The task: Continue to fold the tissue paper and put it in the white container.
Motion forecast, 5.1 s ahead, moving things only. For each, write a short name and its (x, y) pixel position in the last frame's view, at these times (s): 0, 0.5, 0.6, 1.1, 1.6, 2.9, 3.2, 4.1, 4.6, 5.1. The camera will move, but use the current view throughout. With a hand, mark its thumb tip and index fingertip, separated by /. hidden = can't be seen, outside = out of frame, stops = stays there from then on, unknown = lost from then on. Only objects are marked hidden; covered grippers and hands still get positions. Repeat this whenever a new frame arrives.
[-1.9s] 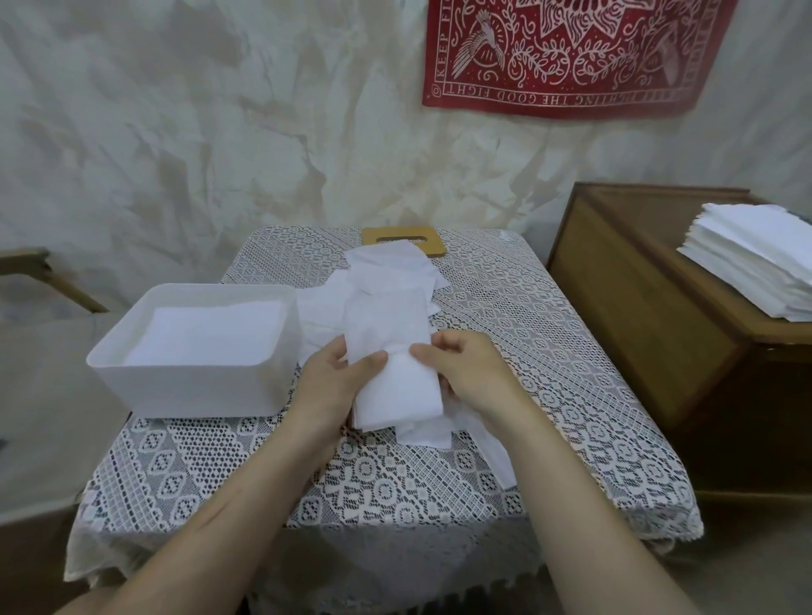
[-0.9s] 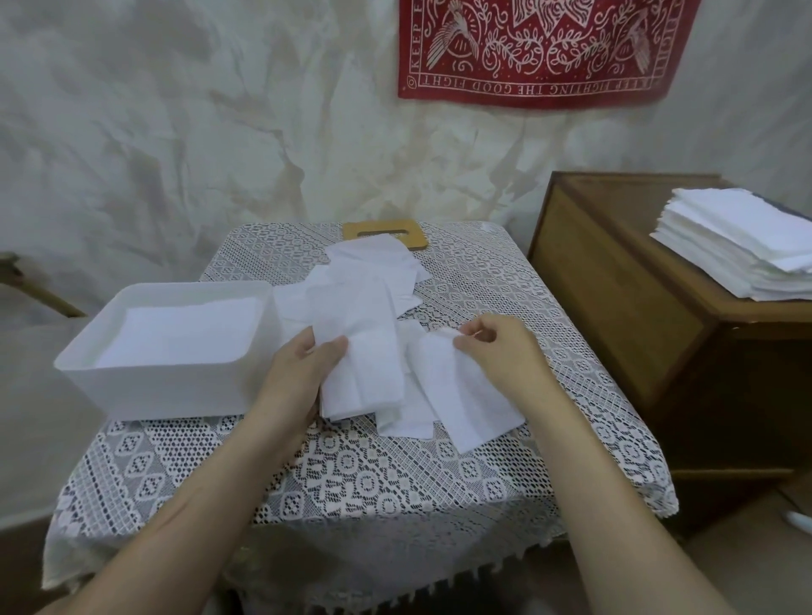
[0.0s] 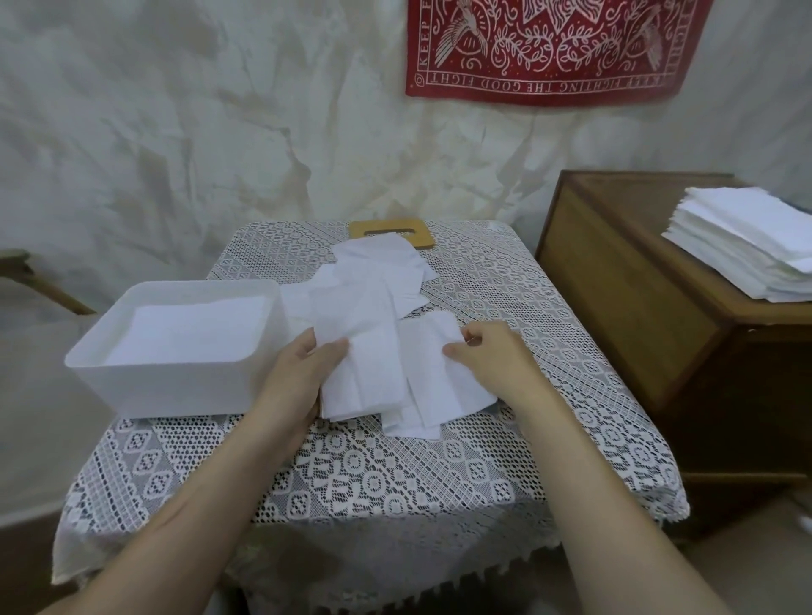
stack of folded white tissues: (358, 350) (355, 349) (357, 349) (368, 357) (376, 355) (423, 333) (409, 324) (412, 330) (274, 279) (139, 297)
white tissue sheet: (443, 368) (448, 327) (448, 323) (397, 350) (378, 352) hidden hidden hidden hidden hidden
left hand: (346, 342)/(355, 331) (342, 339)/(349, 325) (344, 340)/(353, 325) (350, 331)/(367, 323) (351, 334)/(364, 325) (399, 315)/(385, 293) (379, 311)/(379, 296) (375, 313)/(377, 298) (231, 262)/(238, 255) (93, 288)/(97, 262)
right hand: (446, 345)/(459, 359) (461, 313)/(453, 308) (458, 309)/(449, 305) (412, 326)/(412, 335) (397, 325)/(399, 322) (458, 320)/(453, 309) (451, 322)/(446, 305) (450, 315)/(445, 305) (342, 278)/(322, 261) (229, 296)/(217, 287)

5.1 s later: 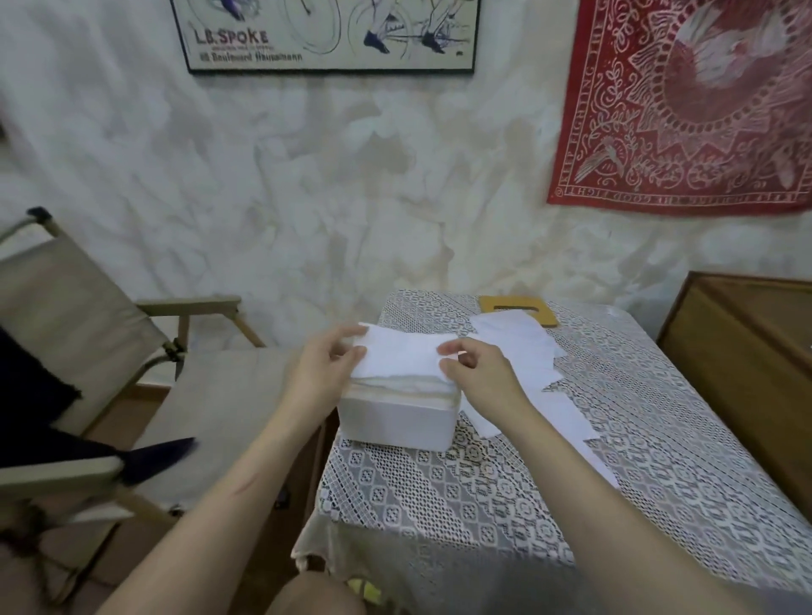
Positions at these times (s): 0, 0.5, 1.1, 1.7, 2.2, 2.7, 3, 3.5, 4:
stack of folded white tissues: (403, 356) (399, 374) (419, 376) stops
folded white tissue bundle: (480, 412) (480, 412) (480, 412) (480, 412) (480, 412) (486, 378) (487, 378) (532, 391) (568, 411)
left hand: (366, 345)/(371, 328) (360, 366)/(369, 361) (403, 361)/(411, 358) (537, 432)/(537, 426) (514, 430)/(518, 425) (514, 429)/(520, 426) (513, 429)/(519, 427) (521, 428)/(525, 425) (521, 420)/(524, 416)
right hand: (444, 360)/(436, 352) (433, 387)/(431, 374) (497, 383)/(475, 379) (571, 421)/(563, 412) (479, 395)/(480, 365) (471, 395)/(475, 380) (478, 387)/(481, 383) (528, 384)/(530, 379) (574, 407)/(569, 411)

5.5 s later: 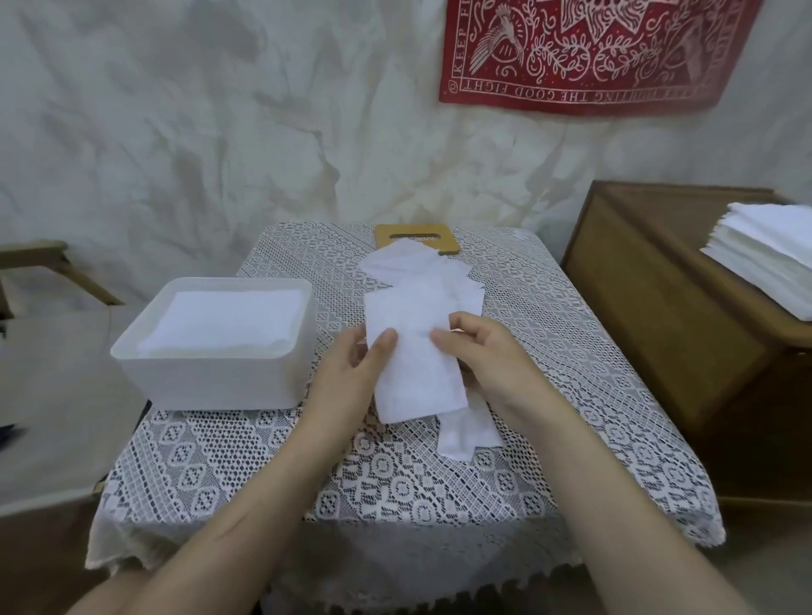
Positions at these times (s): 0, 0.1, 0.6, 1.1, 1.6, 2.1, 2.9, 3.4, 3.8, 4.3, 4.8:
folded white tissue bundle: (414, 353) (425, 355) (409, 365) (389, 360) (386, 359) (381, 360) (387, 355) (395, 356) (402, 362) (402, 360) (400, 369)
white tissue sheet: hidden hidden hidden (451, 364) (444, 363) (486, 343) (489, 313) (481, 336) (472, 350) (477, 306) (441, 357)
left hand: (389, 331)/(386, 325) (391, 337)/(388, 333) (402, 348)/(404, 339) (377, 337)/(384, 342) (374, 339)/(381, 342) (369, 340)/(376, 340) (373, 337)/(382, 332) (380, 334)/(388, 334) (385, 338)/(397, 336) (385, 337)/(402, 337) (386, 339)/(406, 340)
right hand: (431, 334)/(425, 343) (436, 341)/(429, 343) (425, 347)/(424, 355) (468, 365)/(470, 348) (441, 348)/(442, 342) (469, 321)/(470, 324) (511, 293)/(507, 297) (501, 314)/(499, 312) (484, 334)/(489, 337) (498, 295)/(496, 292) (456, 336)/(451, 339)

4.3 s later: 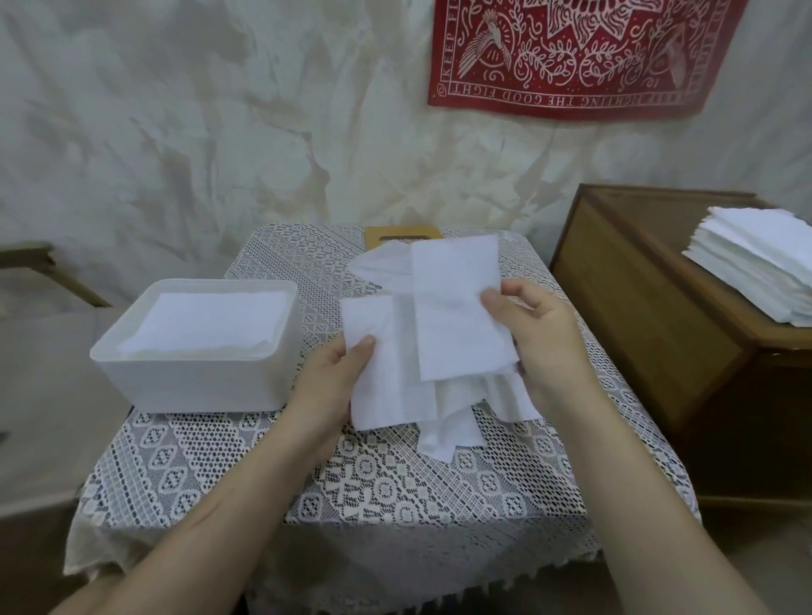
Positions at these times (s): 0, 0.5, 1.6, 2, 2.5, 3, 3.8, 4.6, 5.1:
folded white tissue bundle: (386, 361) (384, 370) (391, 366) (380, 363) (383, 366) (378, 366) (374, 349) (377, 348) (382, 354)
white tissue sheet: (461, 308) (425, 358) (394, 366) hidden hidden hidden hidden hidden hidden
white tissue sheet: (457, 393) (457, 393) (457, 393) (457, 393) (457, 393) (452, 372) (474, 336) (486, 350) (426, 384)
left hand: (369, 338)/(387, 339) (370, 341)/(391, 342) (384, 351)/(387, 344) (369, 349)/(373, 342) (373, 351)/(379, 345) (366, 353)/(375, 345) (361, 333)/(368, 328) (363, 331)/(368, 330) (407, 362)/(405, 348)
right hand: (481, 297)/(479, 294) (441, 338)/(436, 341) (414, 352)/(421, 360) (458, 360)/(459, 362) (455, 359)/(450, 346) (456, 353)/(446, 349) (473, 284)/(463, 284) (472, 303)/(462, 299) (427, 322)/(437, 319)

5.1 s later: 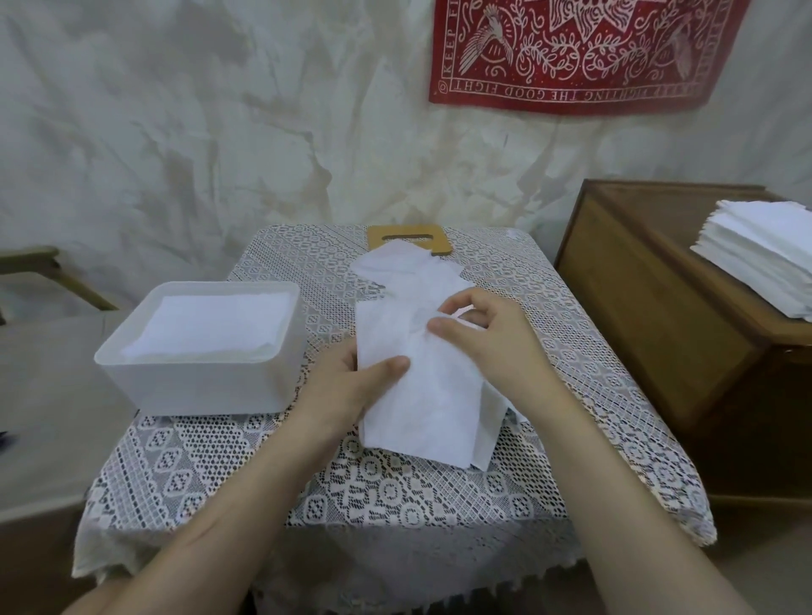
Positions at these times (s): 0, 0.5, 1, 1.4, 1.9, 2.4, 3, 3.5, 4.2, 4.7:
folded white tissue bundle: (386, 355) (377, 364) (402, 368) (400, 362) (405, 361) (384, 368) (381, 368) (374, 359) (386, 360) (381, 358)
white tissue sheet: (430, 385) (428, 365) (408, 367) (402, 362) (405, 361) hidden hidden hidden hidden hidden
white tissue sheet: hidden hidden hidden hidden hidden (452, 367) (451, 367) (470, 321) (468, 330) (448, 341)
left hand: (411, 363)/(409, 348) (368, 339)/(382, 328) (370, 328)/(395, 334) (373, 328)/(395, 327) (378, 346)/(385, 341) (368, 355)/(374, 341) (363, 355)/(371, 338) (355, 347)/(362, 332) (365, 344)/(376, 333) (367, 342)/(382, 335)
right hand: (430, 322)/(441, 318) (450, 340)/(441, 342) (426, 333)/(425, 345) (421, 324)/(420, 336) (429, 342)/(437, 358) (453, 359)/(452, 363) (450, 374)/(434, 371) (485, 310)/(481, 325) (493, 317)/(487, 323) (465, 328)/(467, 342)

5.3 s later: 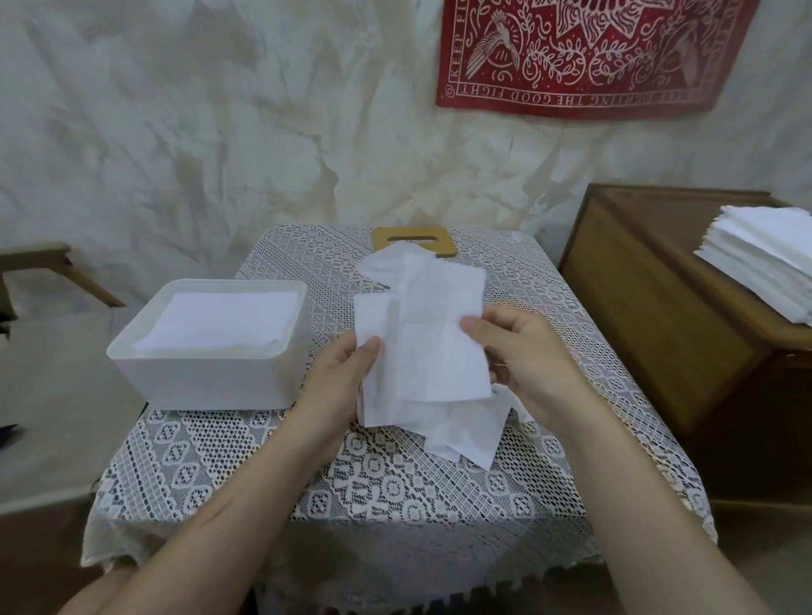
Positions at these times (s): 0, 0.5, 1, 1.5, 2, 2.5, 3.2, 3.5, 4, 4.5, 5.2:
folded white tissue bundle: (384, 360) (403, 361) (407, 357) (406, 357) (387, 359) (379, 370) (385, 354) (382, 367) (378, 363) stops
white tissue sheet: (441, 330) (410, 358) (407, 357) (406, 357) hidden hidden hidden hidden hidden hidden hidden
white tissue sheet: (469, 427) (469, 427) (469, 427) (469, 427) (469, 427) (474, 425) (452, 347) (464, 339) stops
white tissue sheet: hidden hidden hidden hidden hidden hidden (457, 427) (454, 421) (450, 378) (460, 390) (457, 387)
left hand: (374, 340)/(393, 334) (374, 331)/(394, 330) (390, 346)/(396, 329) (395, 347)/(399, 331) (376, 349)/(377, 340) (367, 357)/(370, 349) (373, 344)/(379, 337) (369, 355)/(372, 346) stops
right hand: (462, 324)/(453, 327) (432, 341)/(428, 348) (431, 338)/(431, 342) (426, 347)/(428, 353) (459, 378)/(459, 365) (452, 373)/(463, 368) (457, 344)/(456, 329) (454, 394)/(434, 394) (446, 348)/(449, 349) (461, 337)/(465, 345) (477, 361)/(476, 361)

